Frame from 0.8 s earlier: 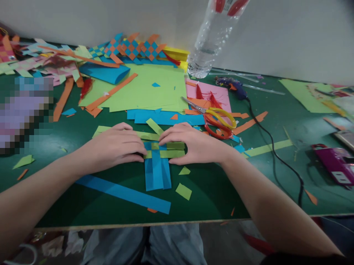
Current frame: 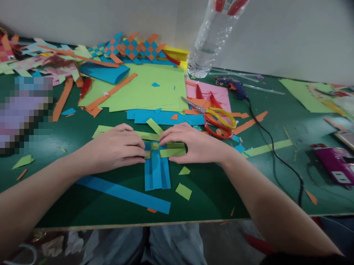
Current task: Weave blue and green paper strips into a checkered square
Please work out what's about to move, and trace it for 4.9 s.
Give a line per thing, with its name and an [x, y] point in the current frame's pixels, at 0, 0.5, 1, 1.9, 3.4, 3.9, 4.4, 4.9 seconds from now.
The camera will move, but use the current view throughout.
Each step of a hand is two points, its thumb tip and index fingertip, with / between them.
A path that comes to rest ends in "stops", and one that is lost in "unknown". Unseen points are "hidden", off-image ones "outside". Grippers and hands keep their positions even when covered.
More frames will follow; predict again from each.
left hand: [145, 158]/[146, 159] [147, 159]/[147, 145] [149, 161]/[150, 147] [152, 156]/[153, 146] [151, 159]/[156, 150] [150, 156]/[155, 149] [149, 158]/[149, 149] [149, 163]/[152, 152]
right hand: [168, 159]/[158, 150] [165, 160]/[162, 148] [165, 161]/[162, 149] [163, 161]/[163, 149] [164, 163]/[164, 153] [164, 163]/[164, 153] [161, 160]/[161, 146] [161, 164]/[161, 149]

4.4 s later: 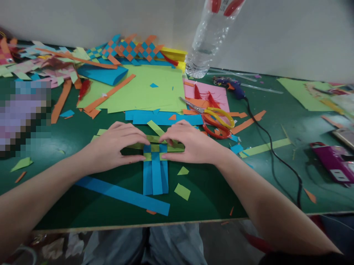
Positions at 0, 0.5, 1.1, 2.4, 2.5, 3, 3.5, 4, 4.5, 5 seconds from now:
blue and green woven paper piece: [155, 161] [156, 162] [155, 162] [155, 162] [155, 162] [155, 162] [156, 157] [156, 154] stops
left hand: [147, 158]/[147, 149] [147, 163]/[151, 153] [149, 170]/[152, 150] [147, 167]/[149, 160] [147, 167]/[151, 160] [147, 167]/[151, 160] [148, 163]/[151, 154] [145, 155]/[149, 147] [139, 144]/[137, 142] [129, 209]/[122, 177]
right hand: [159, 160]/[159, 147] [160, 164]/[159, 150] [158, 168]/[157, 148] [160, 167]/[168, 152] [161, 167]/[168, 152] [160, 167]/[168, 151] [160, 163]/[162, 143] [174, 122]/[173, 123] [188, 121]/[181, 121] [179, 120]/[176, 123]

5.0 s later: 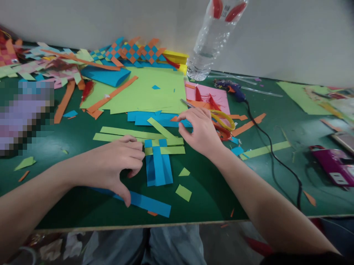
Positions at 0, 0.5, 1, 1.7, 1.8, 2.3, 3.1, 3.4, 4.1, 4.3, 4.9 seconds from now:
long blue paper strip: [125, 197] [126, 188] [131, 184] [128, 192] [128, 190] [138, 156] [144, 140] [146, 138] [140, 128] [140, 124] [125, 111]
left hand: [132, 209]/[125, 177] [137, 194]/[143, 180] [137, 190]/[141, 193] [141, 192]/[142, 198] [141, 190]/[143, 195] [143, 151]/[143, 153] [143, 139]/[144, 137] [142, 142]/[145, 128] [137, 129]/[136, 128] [132, 126]/[135, 127] [126, 121]/[130, 110]
right hand: [181, 122]/[178, 125] [180, 123]/[177, 126] [180, 123]/[177, 127] [187, 112]/[184, 119] [188, 110]/[185, 118] [172, 130]/[167, 128] [176, 123]/[169, 126] [180, 119]/[174, 120] [181, 120]/[175, 108] [179, 123]/[175, 106] [167, 135]/[162, 133]

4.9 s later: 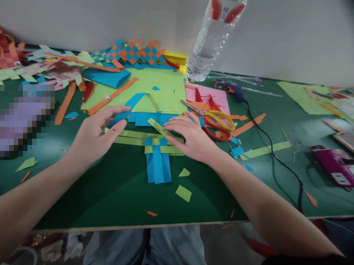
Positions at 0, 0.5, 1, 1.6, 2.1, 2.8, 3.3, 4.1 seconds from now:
long blue paper strip: [125, 112] [136, 113] stops
folded green paper strip: [161, 130] [161, 130] [156, 127] [162, 122] [176, 122] [168, 119] [138, 118] [105, 111]
left hand: [126, 122]/[130, 111] [123, 124]/[119, 98] [144, 142]/[146, 139] [142, 141]/[144, 142] [142, 141]/[143, 143] [135, 132]/[143, 128] [134, 156]/[145, 132] [124, 121]/[127, 120]
right hand: [166, 136]/[162, 134] [162, 145]/[157, 138] [162, 145]/[157, 139] [166, 136]/[160, 130] [182, 118]/[171, 117] [181, 131]/[161, 124] [169, 149]/[138, 136] [164, 140]/[159, 139]

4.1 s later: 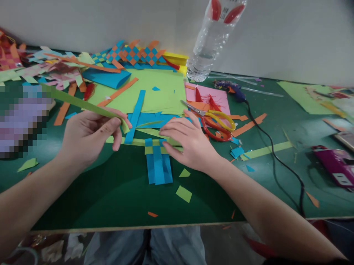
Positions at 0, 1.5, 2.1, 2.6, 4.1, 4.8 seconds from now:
folded green paper strip: [105, 113] [128, 130] [132, 147] [136, 154] [140, 146] [139, 151]
left hand: [124, 122]/[127, 121] [129, 133]/[134, 136] [135, 149]/[142, 156] [137, 154]/[147, 158] [133, 146]/[145, 152] [138, 148]/[147, 154]
right hand: [164, 140]/[159, 139] [160, 150]/[159, 145] [164, 144]/[163, 138] [164, 143]/[164, 137] [152, 175]/[154, 157] [153, 162]/[153, 157]

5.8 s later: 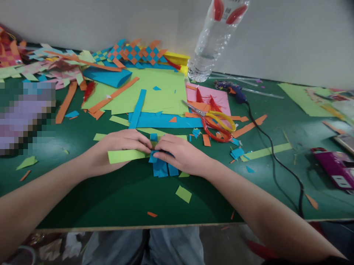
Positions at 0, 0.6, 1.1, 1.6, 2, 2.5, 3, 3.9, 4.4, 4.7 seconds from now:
folded green paper strip: [130, 155] [131, 157] [131, 156] [130, 157] [127, 158] [127, 160] [126, 160] [129, 156] [150, 148] [159, 152]
left hand: [140, 152]/[149, 157] [141, 157]/[151, 157] [140, 153]/[151, 156] [140, 152]/[147, 159] [139, 152]/[147, 159] [141, 151]/[151, 157] [141, 152]/[150, 157] [138, 152]/[148, 155] [141, 148]/[142, 148] [146, 154]/[143, 155]
right hand: [151, 156]/[154, 156] [151, 155]/[154, 156] [157, 150]/[153, 155] [152, 172]/[154, 157] [152, 161]/[153, 156] [151, 156]/[154, 156] [154, 151]/[154, 155] [162, 152]/[153, 159] [163, 148]/[154, 152] [166, 147]/[155, 151]

